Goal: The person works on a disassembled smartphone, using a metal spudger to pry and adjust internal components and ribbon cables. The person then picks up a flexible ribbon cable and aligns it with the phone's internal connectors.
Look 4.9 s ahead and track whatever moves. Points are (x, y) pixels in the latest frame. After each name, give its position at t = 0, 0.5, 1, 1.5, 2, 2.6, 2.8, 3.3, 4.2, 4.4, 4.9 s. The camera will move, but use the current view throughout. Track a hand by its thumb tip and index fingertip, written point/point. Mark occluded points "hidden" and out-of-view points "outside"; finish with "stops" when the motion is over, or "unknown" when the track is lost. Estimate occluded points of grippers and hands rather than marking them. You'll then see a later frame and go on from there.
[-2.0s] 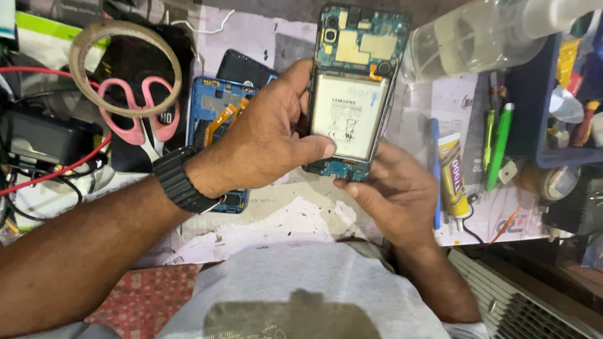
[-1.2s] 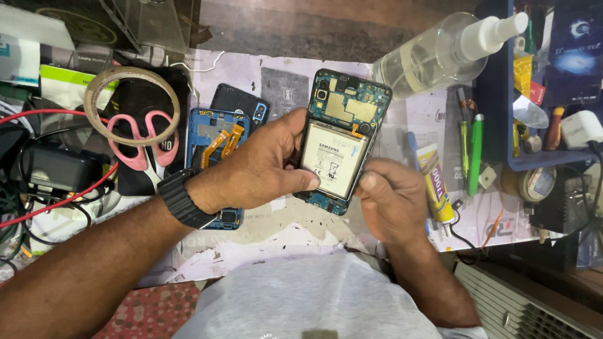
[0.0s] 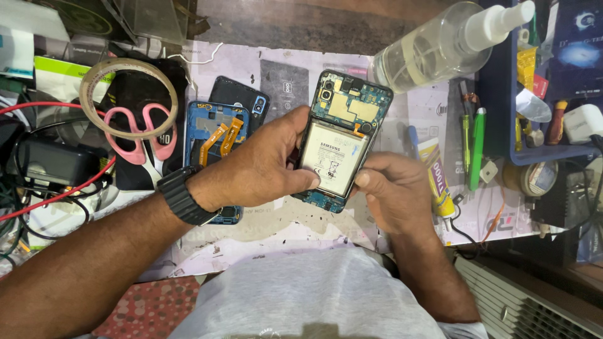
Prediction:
left hand: (317, 180)/(334, 138) (318, 181)/(335, 135) (316, 182)/(331, 139) (336, 197)/(312, 99) (333, 197)/(327, 115) (331, 194)/(319, 125) (329, 191)/(317, 124) (329, 188)/(314, 123) (332, 187)/(317, 123) (329, 186)/(315, 123) (330, 196)/(323, 133)
right hand: (363, 178)/(355, 170) (361, 178)/(355, 169) (358, 180)/(354, 172) (346, 175)/(344, 169) (351, 173)/(351, 167) (364, 162)/(354, 156) (364, 159)/(354, 155) (358, 160)/(352, 154) (362, 158)/(355, 151) (356, 164)/(354, 151) (361, 168)/(352, 158)

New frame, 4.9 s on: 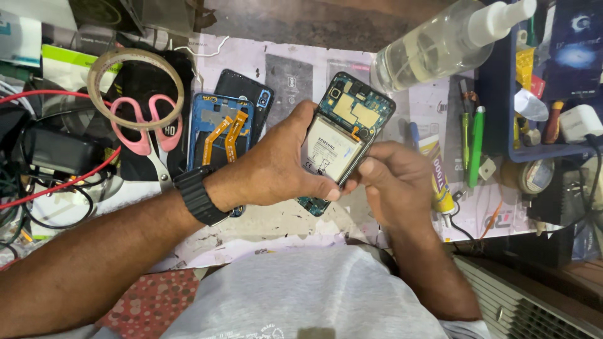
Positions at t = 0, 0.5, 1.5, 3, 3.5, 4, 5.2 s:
opened Samsung phone with exposed battery: (342, 142) (341, 143) (344, 140) (344, 171) (344, 173) (341, 175) (335, 175)
left hand: (337, 193)/(330, 129) (338, 196)/(335, 128) (342, 189)/(327, 120) (325, 160)/(337, 138) (320, 162)/(326, 147) (321, 159)/(324, 146) (317, 166)/(324, 151)
right hand: (368, 165)/(358, 155) (370, 168)/(358, 158) (363, 173)/(359, 150) (388, 196)/(395, 169) (386, 193)/(394, 167) (383, 191)/(391, 163) (370, 190)/(375, 161)

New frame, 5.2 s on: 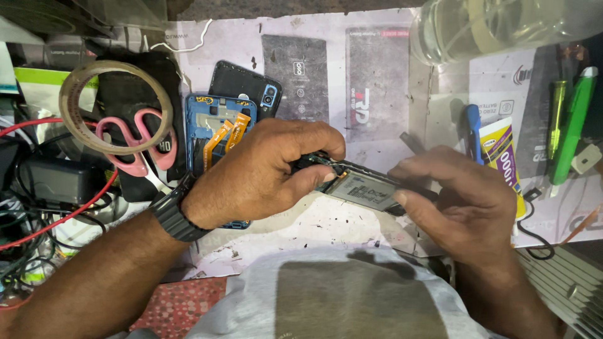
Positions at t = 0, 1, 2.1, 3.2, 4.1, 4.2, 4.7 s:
opened Samsung phone with exposed battery: (353, 183) (348, 188) (344, 190) (345, 191) stops
left hand: (329, 174)/(337, 157) (329, 182)/(333, 168) (322, 182)/(330, 150) (326, 181)/(332, 164) (332, 180)/(344, 172) (330, 180)/(344, 171) (334, 182)/(355, 175)
right hand: (401, 197)/(407, 164) (383, 196)/(379, 177) (381, 191)/(383, 173) (382, 188)/(385, 176) (380, 188)/(386, 171) (380, 188)/(386, 171) (379, 193)/(376, 177)

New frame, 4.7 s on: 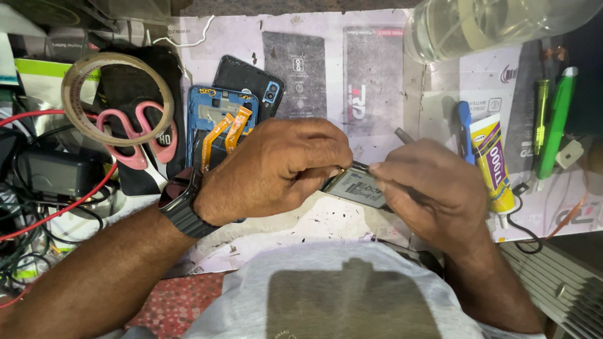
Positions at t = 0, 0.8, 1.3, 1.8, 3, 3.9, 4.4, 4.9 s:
opened Samsung phone with exposed battery: (351, 182) (356, 181) (356, 182) (355, 182) (357, 184) (354, 191) (357, 196) (366, 195)
left hand: (336, 171)/(357, 163) (329, 180)/(349, 170) (331, 180)/(349, 170) (328, 181)/(346, 171) (334, 182)/(352, 171) (343, 186)/(345, 179) (347, 192)/(345, 186) (353, 202)/(351, 194)
right hand: (379, 183)/(376, 167) (380, 184)/(383, 170) (369, 184)/(379, 166) (373, 180)/(381, 170) (378, 177)/(380, 173) (372, 187)/(376, 183) (368, 192)/(373, 188) (383, 201)/(379, 190)

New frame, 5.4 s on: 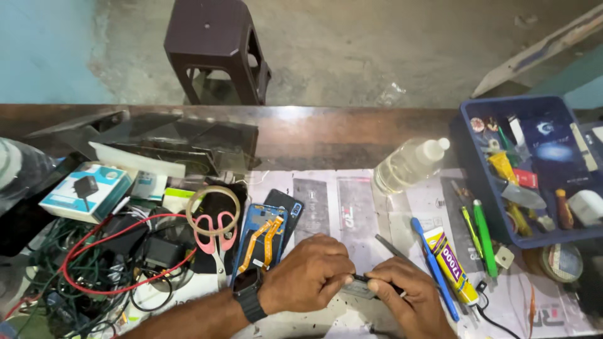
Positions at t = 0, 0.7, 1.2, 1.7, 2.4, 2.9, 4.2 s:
opened Samsung phone with exposed battery: (357, 282) (361, 169) (365, 160) (362, 160) (361, 157) (354, 152) (346, 136)
left hand: (347, 284)/(344, 280) (332, 174)/(333, 170) (348, 163)/(347, 158) (353, 161)/(356, 157) (359, 154)/(355, 148) (348, 142)/(347, 136) (331, 151)/(317, 69)
right hand: (372, 289)/(370, 283) (391, 177)/(387, 169) (393, 167)/(390, 155) (385, 166)/(378, 153) (399, 163)/(390, 144) (405, 162)/(389, 143) (391, 182)/(386, 162)

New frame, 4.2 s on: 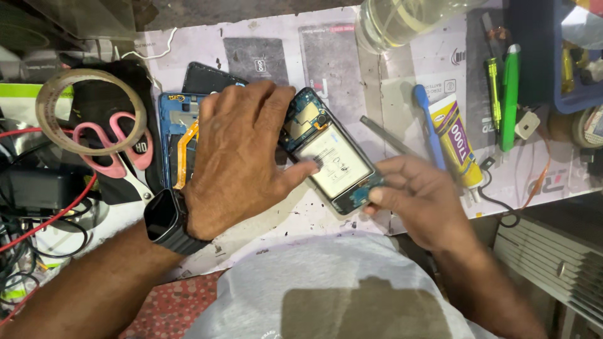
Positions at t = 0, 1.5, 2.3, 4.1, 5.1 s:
opened Samsung phone with exposed battery: (327, 151) (319, 161) (315, 163) (302, 157) (302, 157)
orange ribbon cable with white label: (204, 133) (204, 133) (204, 133) (204, 133) (215, 86)
left hand: (312, 166)/(290, 89) (302, 177)/(296, 98) (299, 177)/(296, 100) (225, 151)/(177, 86) (188, 182)/(162, 176)
right hand: (377, 192)/(371, 172) (354, 218)/(358, 198) (351, 193)/(357, 161) (331, 201)/(342, 177) (219, 119)/(200, 102)

